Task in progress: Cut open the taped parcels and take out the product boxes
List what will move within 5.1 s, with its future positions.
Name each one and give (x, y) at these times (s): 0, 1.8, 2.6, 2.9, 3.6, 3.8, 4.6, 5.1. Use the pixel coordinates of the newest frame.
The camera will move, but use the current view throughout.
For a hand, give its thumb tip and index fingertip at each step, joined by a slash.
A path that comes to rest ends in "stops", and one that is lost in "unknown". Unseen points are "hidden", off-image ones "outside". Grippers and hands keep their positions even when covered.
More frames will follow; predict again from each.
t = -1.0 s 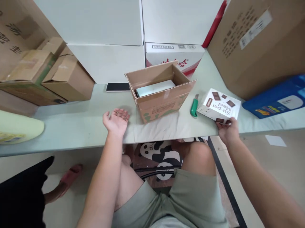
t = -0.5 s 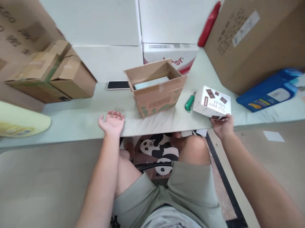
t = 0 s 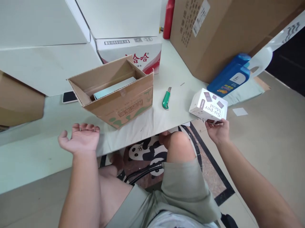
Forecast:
white Super Meal product box: (209, 106) (233, 111) hidden hidden hidden hidden hidden hidden
open cardboard carton with green print: (116, 94) (116, 94) (100, 103) (72, 112) (64, 119) (62, 122) (68, 123) (77, 124)
pale blue product box: (115, 89) (115, 89) (100, 105) (84, 117) (104, 120) (105, 119) (105, 129) (92, 129)
left hand: (56, 124)/(76, 127) (58, 132)/(71, 134) (84, 139)/(73, 111) (53, 154)/(45, 124) (62, 143)/(58, 112) (63, 145)/(60, 112) (70, 143)/(64, 119) (82, 141)/(69, 116)
right hand: (219, 119)/(216, 117) (238, 116)/(231, 116) (139, 99)/(142, 94) unknown

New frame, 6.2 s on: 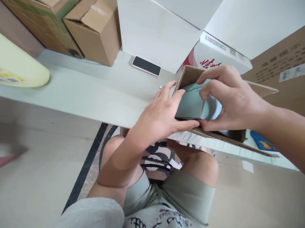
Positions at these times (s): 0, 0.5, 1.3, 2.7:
open cardboard carton with green print: (214, 111) (215, 112) (206, 102) (213, 122)
pale blue product box: (199, 103) (192, 117) (202, 99) hidden
left hand: (196, 124)/(189, 96) (181, 126)/(197, 90) (188, 124)/(190, 80) (212, 103)/(200, 64)
right hand: (197, 116)/(199, 102) (182, 125)/(173, 107) (223, 119)/(221, 110) unknown

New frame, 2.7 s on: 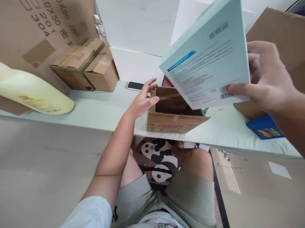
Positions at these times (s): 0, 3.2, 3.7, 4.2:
open cardboard carton with green print: (174, 113) hidden (173, 108) (173, 101)
pale blue product box: hidden (224, 91) (221, 85) (218, 64)

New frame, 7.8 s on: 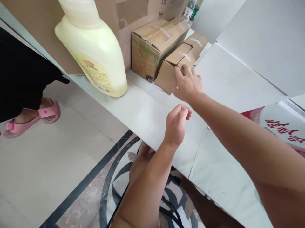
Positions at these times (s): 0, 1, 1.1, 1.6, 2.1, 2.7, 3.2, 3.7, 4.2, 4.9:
small plain brown taped parcel: (174, 70) (234, 162) (233, 159) (235, 165) (239, 169) (258, 184) (265, 193) (268, 196) (262, 193) (265, 194)
green utility knife: (269, 187) (269, 187) (269, 187) (272, 184) outside outside outside outside outside outside
left hand: (186, 107)/(189, 117) (238, 149)/(234, 140) (241, 150)/(235, 140) (251, 160)/(243, 149) (255, 163)/(248, 152) (266, 181)/(254, 164) (277, 192)/(259, 172) (275, 192)/(262, 175) (267, 186)/(260, 173) (276, 190)/(261, 173)
right hand: (168, 82)/(173, 70) (255, 189)/(257, 175) (267, 192)/(263, 181) (265, 189)/(266, 182) outside outside outside outside outside outside

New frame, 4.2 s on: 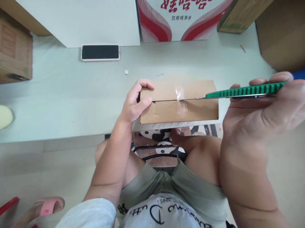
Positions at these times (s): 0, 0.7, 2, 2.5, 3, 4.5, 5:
small plain brown taped parcel: (179, 101) (178, 101) (176, 103) (176, 106) (175, 109) (155, 96) (140, 101)
green utility knife: (243, 92) (241, 92) (207, 80) (207, 80) (207, 80) hidden hidden
left hand: (151, 100)/(152, 90) (151, 98)/(151, 90) (131, 84)/(141, 90) (115, 85)/(146, 102) (133, 106)/(147, 111) (107, 96)/(115, 101) (123, 102)/(121, 104)
right hand: (284, 74)/outside (275, 84)/(267, 88) (223, 98)/(207, 99) (235, 112)/(191, 107) (231, 116)/(196, 109) (209, 93)/(200, 83) (147, 90)/(149, 93)

